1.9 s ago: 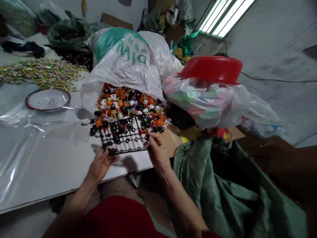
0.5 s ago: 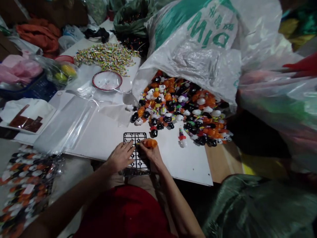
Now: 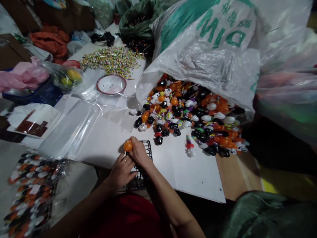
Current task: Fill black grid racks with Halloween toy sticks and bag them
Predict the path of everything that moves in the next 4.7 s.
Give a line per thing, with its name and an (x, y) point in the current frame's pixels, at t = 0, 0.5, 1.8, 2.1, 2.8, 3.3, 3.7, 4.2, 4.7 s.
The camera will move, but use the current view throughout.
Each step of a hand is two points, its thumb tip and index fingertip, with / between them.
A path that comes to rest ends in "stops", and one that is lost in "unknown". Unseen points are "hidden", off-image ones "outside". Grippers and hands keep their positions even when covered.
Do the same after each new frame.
black plastic grid rack: (139, 165) (136, 164) (139, 160) (138, 160) (134, 159) (133, 160) (133, 161) (131, 157) (131, 157)
orange pumpkin toy stick: (128, 146) (113, 131) stops
black-headed toy stick: hidden hidden (129, 134) (127, 134) (122, 131) stops
white-headed toy stick: hidden hidden (141, 128) (145, 135) (129, 127) stops
black-headed toy stick: hidden hidden hidden hidden (150, 116) (150, 135) (140, 132) (136, 126) (136, 126)
orange pumpkin toy stick: hidden hidden hidden hidden hidden hidden hidden (139, 115) (123, 127)
left hand: (137, 168)/(138, 159) (131, 169)/(134, 159) (132, 136)/(132, 127) (130, 137)/(131, 130) (131, 135)/(129, 124) (133, 136)/(133, 129) (134, 136)/(137, 127) (140, 108)/(139, 108) unknown
right hand: (129, 143)/(127, 141) (154, 113)/(154, 112) (148, 125)/(146, 125) (139, 135)/(140, 135) (147, 121)/(144, 118) (141, 133)/(141, 134) (138, 136)/(135, 134) (146, 123)/(144, 122) (152, 132)/(154, 127)

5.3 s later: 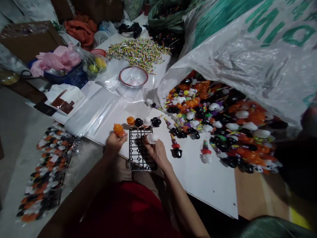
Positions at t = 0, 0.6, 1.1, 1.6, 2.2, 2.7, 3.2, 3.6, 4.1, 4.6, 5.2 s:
orange pumpkin toy stick: (118, 130) (127, 135) (131, 125) stops
white ghost toy stick with orange collar: (151, 139) (145, 141) (139, 133) (143, 136) (148, 139) (135, 128) hidden hidden hidden hidden hidden
black-headed toy stick: hidden hidden hidden hidden hidden (159, 120) (158, 129) (149, 129) hidden hidden hidden
left hand: (123, 133)/(123, 132) (129, 138)/(130, 137) (132, 137)/(123, 122) (137, 128)/(141, 122) (136, 127)/(142, 119) (140, 129)/(140, 116) (144, 124)/(145, 113) (148, 133)/(148, 122) (145, 126)/(145, 125) (145, 126)/(145, 125) (150, 131)/(144, 122)
right hand: (145, 140)/(146, 140) (151, 144)/(149, 142) (141, 135)/(141, 133) (161, 116)/(158, 115) (141, 139)/(141, 138) (141, 133)/(139, 132) (164, 132)/(161, 133) (143, 132)/(141, 127) (178, 119)/(176, 118) (145, 137)/(141, 132) (169, 122)/(167, 122)

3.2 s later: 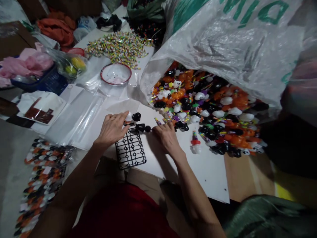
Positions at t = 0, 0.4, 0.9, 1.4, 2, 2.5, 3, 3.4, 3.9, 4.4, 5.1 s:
black-headed toy stick: (144, 128) (133, 130) hidden hidden hidden hidden hidden hidden hidden hidden hidden
white skull toy stick: hidden hidden hidden hidden hidden hidden hidden hidden (167, 91) (158, 105) (144, 128)
left hand: (129, 124)/(128, 113) (134, 133)/(133, 122) (130, 127)/(131, 125) (130, 127)/(131, 125) (136, 131)/(130, 122) (132, 130)/(134, 120) (134, 132)/(139, 116) (133, 127)/(132, 126) (130, 125)/(131, 124) (138, 124)/(141, 123) (138, 124)/(140, 124)
right hand: (152, 129)/(150, 131) (130, 133)/(128, 127) (164, 114)/(163, 113) (134, 137)/(130, 133) (157, 118)/(156, 118) (156, 122)/(156, 122) (138, 129)/(138, 128) (156, 107)/(151, 104) (158, 107)/(155, 105) unknown

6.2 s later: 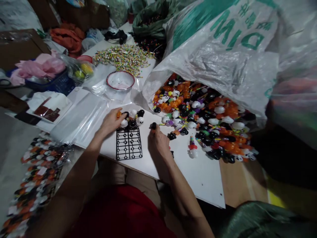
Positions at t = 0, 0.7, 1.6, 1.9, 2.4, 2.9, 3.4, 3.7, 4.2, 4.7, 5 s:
black plastic grid rack: (129, 141) (138, 145) (137, 145) (134, 144) (136, 143) (135, 142) stops
black-headed toy stick: (154, 126) (128, 139) hidden hidden hidden hidden hidden hidden (124, 129) stops
black toy stick with red collar: (170, 154) (170, 154) (138, 138) (135, 133) hidden hidden hidden hidden (128, 138) (129, 137) hidden
white skull toy stick with purple collar: hidden hidden hidden hidden (158, 131) (168, 137) (133, 138) (132, 135) (140, 136) (141, 138) (142, 141)
left hand: (123, 112)/(120, 108) (134, 121)/(131, 112) (138, 128)/(138, 118) (135, 131)/(137, 120) (133, 129)/(137, 119) (134, 127)/(136, 119) (134, 127)/(137, 119) (140, 134)/(138, 119) (126, 133)/(125, 121) (129, 146)/(133, 143) (132, 133)/(133, 129)
right hand: (155, 132)/(158, 126) (125, 140)/(124, 136) (135, 136)/(133, 134) (134, 135)/(132, 131) (156, 140)/(155, 141) (152, 137)/(155, 132) (133, 138)/(131, 135) (134, 138)/(131, 137) (133, 138)/(132, 137) (133, 137)/(133, 136) (134, 139)/(134, 137)

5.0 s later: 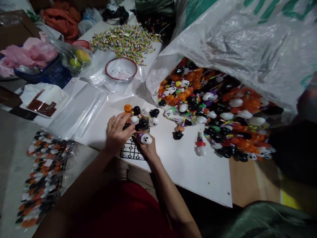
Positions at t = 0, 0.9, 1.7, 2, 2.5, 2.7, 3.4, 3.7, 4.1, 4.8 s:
black plastic grid rack: (135, 141) (137, 141) (146, 145) stops
white skull toy stick with purple collar: (145, 139) hidden (129, 118) stops
white skull toy stick with green collar: (171, 115) (171, 115) (146, 141) (144, 137) hidden hidden hidden hidden hidden hidden
black-headed toy stick: hidden hidden hidden hidden hidden hidden (178, 123) (152, 140) (147, 139) (142, 132)
black toy stick with orange collar: (178, 133) (178, 133) (178, 133) (178, 133) (178, 133) (176, 133) (169, 133) (165, 133) (176, 122) (176, 122)
left hand: (134, 131)/(135, 126) (141, 132)/(143, 120) (149, 113)/(142, 109) (147, 121)/(142, 113) (143, 135)/(142, 133) (140, 133)/(141, 132) (139, 133)/(141, 132) (138, 134)/(140, 132) (137, 134)/(139, 133) (140, 134)/(141, 127)

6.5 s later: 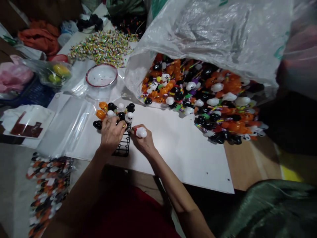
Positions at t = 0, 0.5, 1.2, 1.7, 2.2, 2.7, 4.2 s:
white toy stick with red collar: (140, 132) (126, 127) (130, 118) stops
white-headed toy stick: hidden hidden hidden hidden hidden (158, 118) (126, 130)
left hand: (125, 125)/(124, 124) (128, 126)/(127, 118) (146, 130)/(148, 123) (152, 131)/(154, 126) unknown
right hand: (129, 132)/(130, 130) (126, 130)/(126, 128) (152, 112)/(149, 111) (157, 95)/(153, 95) (152, 134)/(150, 131) (152, 127)/(157, 125) (118, 135)/(120, 135)

